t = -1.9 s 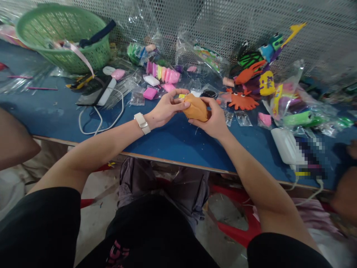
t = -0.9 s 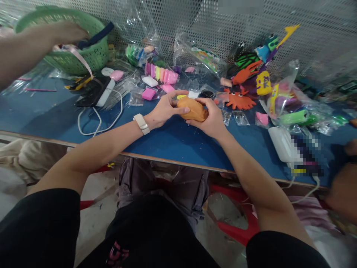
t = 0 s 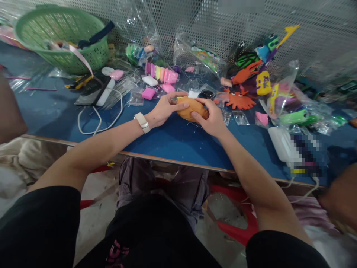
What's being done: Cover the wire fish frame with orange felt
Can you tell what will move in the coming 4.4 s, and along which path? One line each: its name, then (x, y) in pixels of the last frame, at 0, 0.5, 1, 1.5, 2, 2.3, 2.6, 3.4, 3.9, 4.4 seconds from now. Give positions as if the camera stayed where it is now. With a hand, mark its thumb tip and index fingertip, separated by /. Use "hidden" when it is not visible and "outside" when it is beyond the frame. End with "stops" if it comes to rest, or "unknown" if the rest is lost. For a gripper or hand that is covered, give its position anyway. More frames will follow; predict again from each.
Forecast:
orange felt sheet: (191, 109) (190, 110) (188, 114) (190, 112) (192, 112) (192, 107) (192, 101) (184, 92) (181, 96) (182, 99)
left hand: (191, 105)/(187, 96) (191, 104)/(187, 98) (188, 100)/(184, 97) (185, 95)/(179, 98) (182, 120)/(196, 106) (185, 111)/(192, 98) (187, 95)/(189, 90) (180, 85)/(176, 84) (180, 87)/(178, 86) (181, 91)/(181, 87)
right hand: (190, 114)/(191, 101) (194, 109)/(192, 102) (185, 132)/(188, 101) (190, 122)/(191, 104) (193, 119)/(191, 106) (188, 123)/(191, 101) (192, 102)/(192, 98) (185, 85)/(185, 88) (178, 87)/(180, 88) (178, 89)/(180, 91)

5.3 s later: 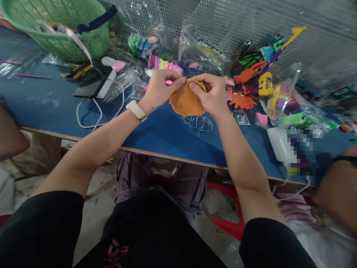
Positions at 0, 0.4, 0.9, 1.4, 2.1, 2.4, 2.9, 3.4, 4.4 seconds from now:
orange felt sheet: (188, 100) (188, 100) (188, 101) (187, 99) (188, 98) (188, 95) (188, 98) (188, 98) (194, 90)
left hand: (191, 80)/(183, 85) (191, 88)/(185, 88) (191, 86)/(184, 88) (191, 81)/(184, 84) (187, 89)/(181, 88) (188, 85)/(182, 85) (184, 94)/(185, 89) (188, 95)/(183, 91) (187, 89)/(175, 92)
right hand: (188, 84)/(183, 82) (187, 84)/(184, 82) (186, 83)/(185, 81) (184, 83)/(186, 81) (192, 83)/(190, 78) (188, 86)/(190, 81) (184, 85)/(191, 85) (185, 85)/(191, 82) (197, 75)/(199, 75)

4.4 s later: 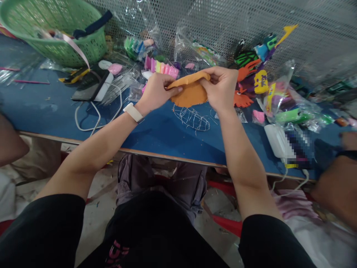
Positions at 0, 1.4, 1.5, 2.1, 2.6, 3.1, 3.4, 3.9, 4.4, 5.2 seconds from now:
orange felt sheet: (190, 90) (198, 95) (198, 99) (191, 113) (190, 116) (191, 115) (191, 114) (190, 115) (192, 115) (193, 118)
left hand: (183, 90)/(172, 93) (185, 97)/(191, 88) (185, 100)/(193, 91) (186, 122)/(194, 106) (186, 129)/(196, 107) (188, 123)/(194, 105) (188, 123)/(194, 103) (179, 125)/(190, 103) (182, 123)/(193, 101) (192, 125)/(197, 108)
right hand: (192, 76)/(195, 76) (200, 97)/(203, 91) (201, 102)/(202, 94) (194, 123)/(192, 109) (196, 129)/(196, 117) (196, 128)/(195, 106) (195, 129)/(194, 108) (196, 127)/(195, 109) (194, 130)/(196, 108) (192, 130)/(195, 109)

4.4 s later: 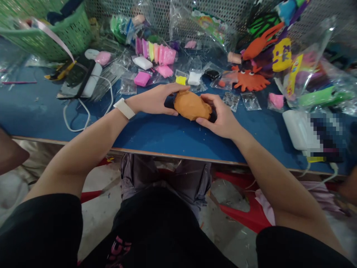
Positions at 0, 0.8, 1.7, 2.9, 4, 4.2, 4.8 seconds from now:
orange felt sheet: (192, 106) (194, 108) (193, 111) (121, 28) (107, 23) (112, 23) (111, 24)
left hand: (180, 116)/(192, 89) (192, 118)/(199, 97) (185, 121)/(196, 96) (97, 23)/(127, 26) (75, 23)/(112, 15) (78, 22)/(112, 14) (83, 24)/(109, 12)
right hand: (194, 124)/(196, 97) (192, 124)/(196, 98) (191, 125)/(197, 101) (195, 75)/(201, 63) (192, 76)/(191, 73) (193, 75)/(191, 74) (191, 76)/(189, 77)

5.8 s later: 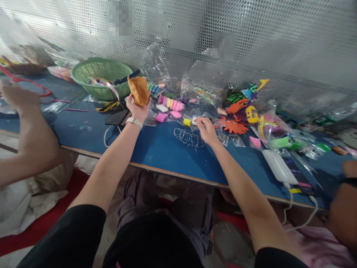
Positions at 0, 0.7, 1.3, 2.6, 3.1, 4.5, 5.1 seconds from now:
orange felt sheet: (139, 90) (178, 106) (187, 112) (196, 120) (195, 122) (193, 122) (192, 121)
left hand: (130, 92)/(138, 84) (166, 98)/(181, 104) (176, 105)/(187, 110) (191, 121)/(189, 109) (191, 122)/(187, 111) (185, 110)/(185, 111) (184, 109)/(184, 110)
right hand: (197, 120)/(193, 123) (198, 120)/(195, 117) (186, 126)/(183, 124) (195, 120)/(195, 115) (191, 127)/(194, 119) (208, 111)/(197, 117) (203, 114)/(201, 121)

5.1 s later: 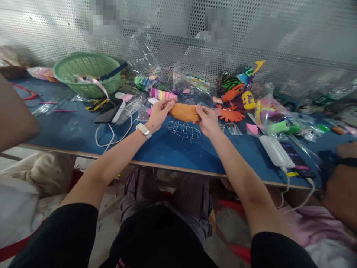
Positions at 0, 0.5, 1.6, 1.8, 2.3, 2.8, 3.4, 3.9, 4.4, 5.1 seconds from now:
orange felt sheet: (185, 112) (186, 113) (187, 118) (185, 119) (185, 119) (185, 121) (181, 120) (183, 120) (182, 118) (186, 116)
left hand: (176, 101)/(176, 101) (178, 104)/(178, 103) (181, 105)/(182, 107) (180, 103)/(180, 105) (180, 107)/(179, 106) (184, 108)/(178, 116) (181, 103)/(174, 113) (182, 107)/(174, 114) (182, 104)/(176, 112) (183, 111)/(181, 108)
right hand: (195, 104)/(195, 112) (198, 102)/(196, 111) (195, 104)/(193, 110) (191, 107)/(192, 112) (191, 107)/(189, 113) (190, 108)/(190, 115) (184, 117)/(184, 116) (185, 116)/(184, 115) (185, 116)/(184, 115) (190, 112)/(188, 109)

